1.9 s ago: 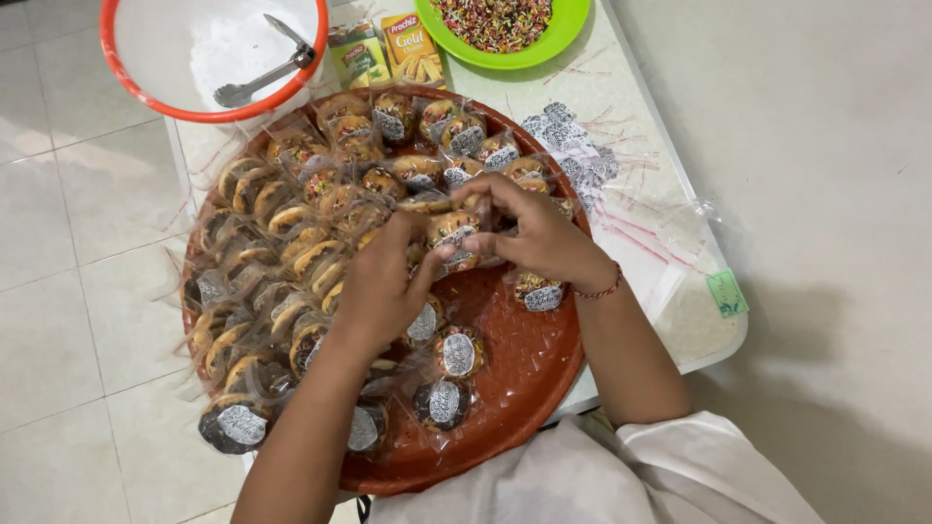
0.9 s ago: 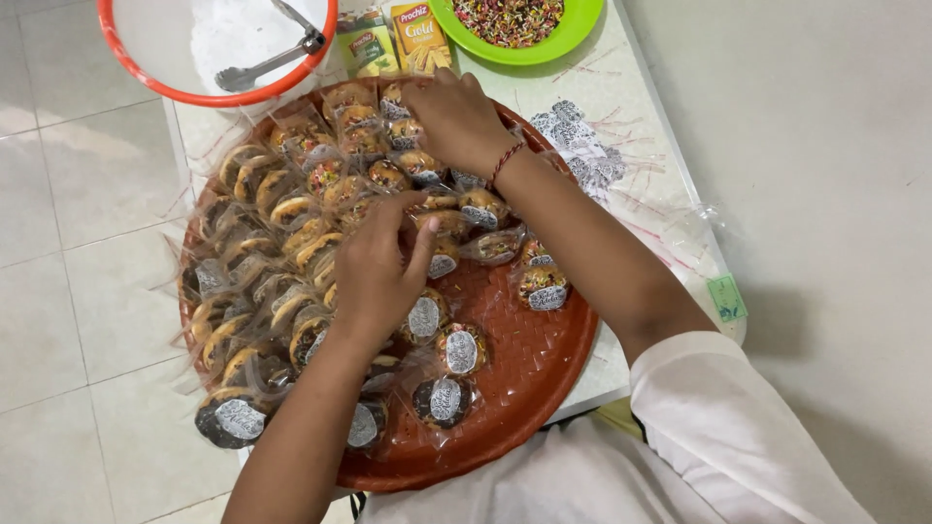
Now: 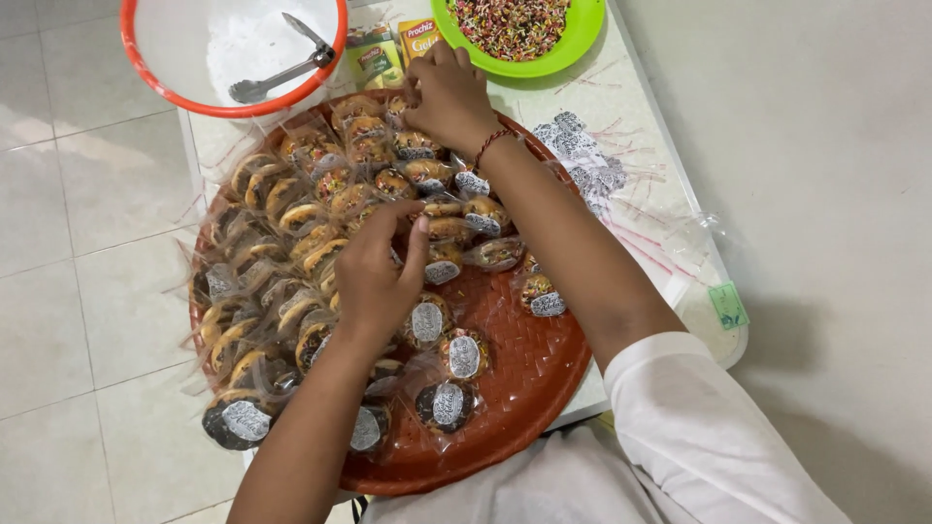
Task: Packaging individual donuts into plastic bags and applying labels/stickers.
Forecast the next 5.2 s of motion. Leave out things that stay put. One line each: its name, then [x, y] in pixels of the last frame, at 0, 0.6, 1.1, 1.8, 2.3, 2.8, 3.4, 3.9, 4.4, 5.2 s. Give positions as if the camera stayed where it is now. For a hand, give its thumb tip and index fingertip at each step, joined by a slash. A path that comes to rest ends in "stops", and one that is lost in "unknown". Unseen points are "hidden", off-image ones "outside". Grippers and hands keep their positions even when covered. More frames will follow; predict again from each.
bagged sprinkle donut with label: [400, 111] [448, 215] [445, 254] [459, 261] [458, 266] [452, 251] [436, 234] [439, 230] [449, 246] [451, 246]
left hand: [422, 221]/[421, 208] [402, 215]/[386, 180] [432, 218]/[430, 203] [457, 244]/[453, 240] [459, 248]/[457, 245] [434, 230]/[433, 231] [387, 209]/[390, 213] [389, 208]/[391, 212] [412, 220]/[405, 211] [454, 241]/[441, 210]
right hand: [402, 120]/[413, 98] [461, 178]/[465, 163] [462, 233]/[465, 220] [465, 238]/[459, 226] [471, 261]/[473, 252] [511, 220]/[514, 218] [598, 155]/[602, 154] [657, 143]/[647, 107] [464, 265]/[452, 213] [476, 231]/[477, 222]

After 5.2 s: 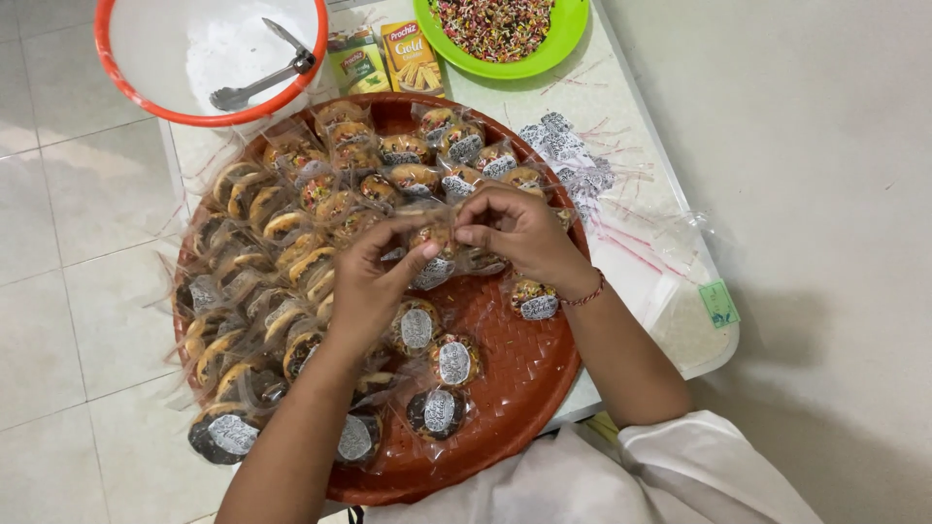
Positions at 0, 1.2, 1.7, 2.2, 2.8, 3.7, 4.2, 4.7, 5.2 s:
bagged sprinkle donut with label: [433, 250] [432, 248] [433, 242] [436, 231] [436, 232] [427, 230] [391, 66] [381, 118] [382, 121]
left hand: [436, 244]/[423, 214] [388, 230]/[377, 234] [397, 233]/[410, 220] [425, 244]/[407, 194] [431, 245]/[413, 231] [419, 243]/[391, 191] [404, 239]/[347, 195] [392, 240]/[347, 199] [391, 237]/[335, 199]
right hand: [459, 234]/[460, 225] [468, 216]/[488, 208] [477, 219]/[449, 216] [484, 211]/[451, 190] [468, 218]/[455, 203] [440, 257]/[430, 179] [385, 86]/[422, 47] [398, 126]/[387, 97] [340, 83]/[350, 88]

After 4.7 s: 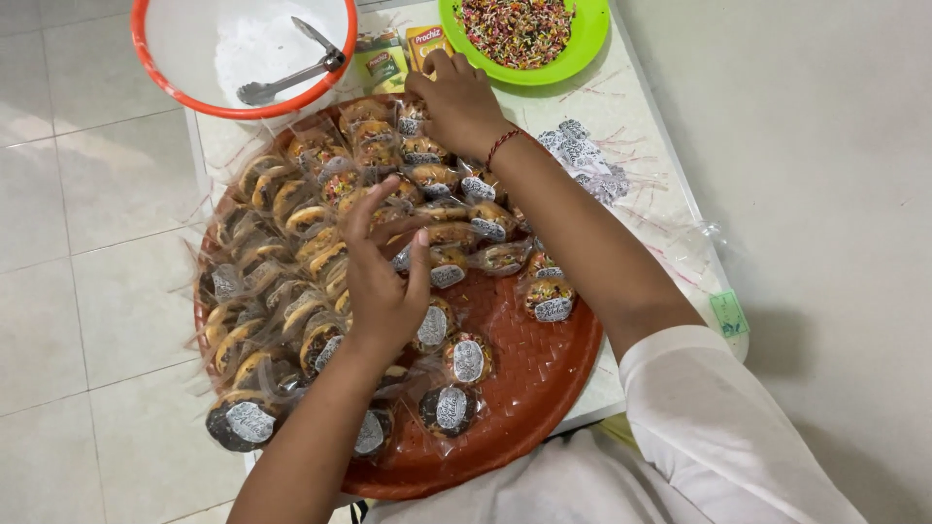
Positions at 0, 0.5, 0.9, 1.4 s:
bagged sprinkle donut with label: [364, 116] [363, 110] [442, 156] [464, 257]
left hand: [423, 234]/[383, 191] [420, 231]/[372, 190] [409, 226]/[372, 193] [433, 227]/[442, 214]
right hand: [423, 126]/[414, 97] [370, 81]/[380, 87] [480, 117]/[480, 124] [491, 238]/[488, 242]

